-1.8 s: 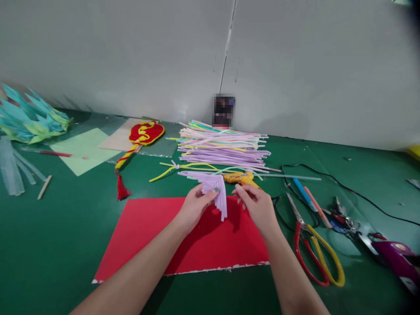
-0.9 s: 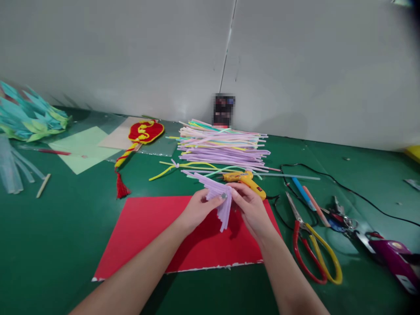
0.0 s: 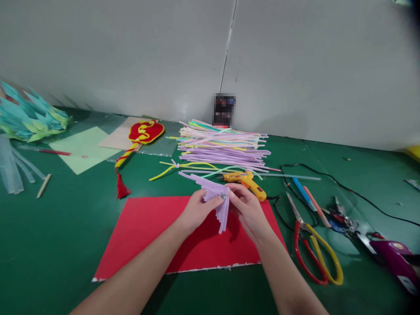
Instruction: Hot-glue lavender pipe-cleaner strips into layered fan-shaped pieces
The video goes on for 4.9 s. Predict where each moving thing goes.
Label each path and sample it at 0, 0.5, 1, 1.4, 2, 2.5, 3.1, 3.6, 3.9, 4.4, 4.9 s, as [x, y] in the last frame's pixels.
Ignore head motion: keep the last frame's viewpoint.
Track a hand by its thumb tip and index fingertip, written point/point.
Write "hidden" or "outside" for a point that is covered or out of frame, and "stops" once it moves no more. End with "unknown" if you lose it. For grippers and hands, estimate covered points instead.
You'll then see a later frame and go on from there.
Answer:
lavender pipe-cleaner fan piece: [218, 192] [217, 191] [216, 190] [214, 190] [211, 186] [200, 179] [202, 179] [203, 180] [205, 181] [205, 180] [202, 179]
left hand: [225, 196]/[224, 196] [223, 194]/[224, 195] [222, 192]/[221, 196] [221, 191]/[220, 193] [216, 188]/[216, 187] [205, 180]/[204, 184] [212, 184]/[210, 181] stops
right hand: [229, 193]/[225, 186] [229, 193]/[225, 184] [227, 194]/[224, 184] [227, 195]/[223, 184] [227, 194]/[224, 186] [221, 193]/[220, 198] [220, 195]/[222, 194] [223, 197]/[221, 180] [221, 198]/[219, 179] stops

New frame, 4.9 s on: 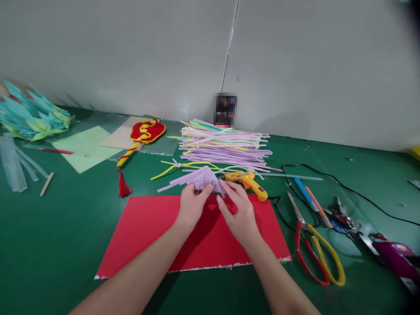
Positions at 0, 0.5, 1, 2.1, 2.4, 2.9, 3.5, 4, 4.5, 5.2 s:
left hand: [213, 184]/[212, 182] [212, 183]/[210, 180] [212, 183]/[211, 182] [212, 183]/[211, 181] [213, 184]/[212, 183] [215, 186]/[213, 186] [219, 189]/[217, 192] [217, 188]/[216, 191] [213, 184]/[211, 183] [212, 183]/[210, 182]
right hand: [221, 199]/[218, 181] [224, 195]/[220, 187] [225, 194]/[222, 191] [224, 195]/[221, 183] [225, 196]/[220, 185] [226, 195]/[222, 186] [227, 194]/[224, 189] [227, 194]/[223, 186] [225, 196]/[221, 188] [224, 195]/[222, 191]

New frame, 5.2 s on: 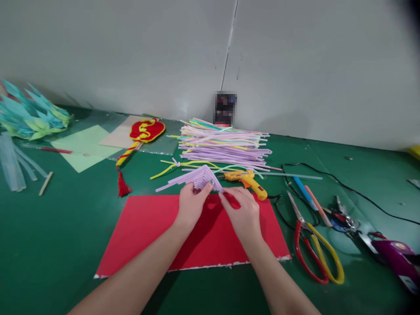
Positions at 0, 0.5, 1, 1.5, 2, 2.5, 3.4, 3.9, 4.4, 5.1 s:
lavender pipe-cleaner fan piece: [201, 177] [201, 177] [200, 177] [207, 182] [227, 205] [227, 205] [233, 197] [226, 184] [223, 185] [221, 181]
left hand: [212, 182]/[210, 181] [212, 182]/[210, 182] [206, 178]/[207, 179] [210, 181]/[212, 183] [229, 209]/[228, 215] [231, 206]/[222, 218] [218, 193]/[221, 197] [200, 168]/[214, 180] [222, 184]/[219, 180] [224, 186]/[222, 181]
right hand: [224, 194]/[222, 190] [224, 195]/[222, 192] [220, 196]/[219, 192] [242, 183]/[236, 184] [233, 189]/[228, 191] [227, 196]/[226, 196] [242, 184]/[242, 187] [240, 183]/[240, 185] [235, 184]/[233, 184] [231, 187]/[230, 187]

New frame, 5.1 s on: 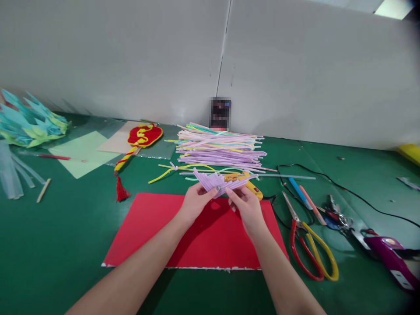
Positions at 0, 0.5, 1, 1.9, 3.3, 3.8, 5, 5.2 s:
lavender pipe-cleaner fan piece: [218, 184] [217, 184] [216, 183] [215, 182] [215, 183] [215, 184] [201, 176] [195, 173]
left hand: [220, 189]/[219, 183] [219, 187]/[218, 182] [218, 185]/[217, 181] [220, 189]/[218, 189] [219, 190]/[220, 187] [220, 189]/[218, 184] [207, 179]/[210, 182] [200, 177]/[204, 182]
right hand: [227, 189]/[227, 189] [231, 187]/[226, 192] [228, 189]/[226, 189] [229, 188]/[223, 194] [229, 187]/[224, 192] [227, 189]/[224, 193] [248, 186]/[251, 185] [252, 183]/[255, 182]

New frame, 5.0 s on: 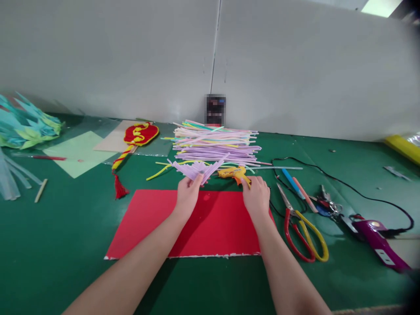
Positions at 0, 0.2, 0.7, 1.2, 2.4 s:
lavender pipe-cleaner fan piece: [198, 171] [191, 168] [196, 169] [209, 176] [214, 184]
yellow hot glue gun: [238, 174] [241, 169] [263, 164] [262, 175] [263, 177]
red rectangular board: [194, 221] [194, 221] [194, 221] [194, 221] [198, 211]
left hand: [203, 173]/[206, 177] [197, 172]/[201, 177] [204, 173]/[199, 167] [213, 181]/[209, 174] [214, 186]/[199, 168]
right hand: [244, 179]/[246, 179] [247, 176]/[250, 175] [269, 172]/[271, 171] [267, 176]/[272, 170] [221, 220]/[222, 200]

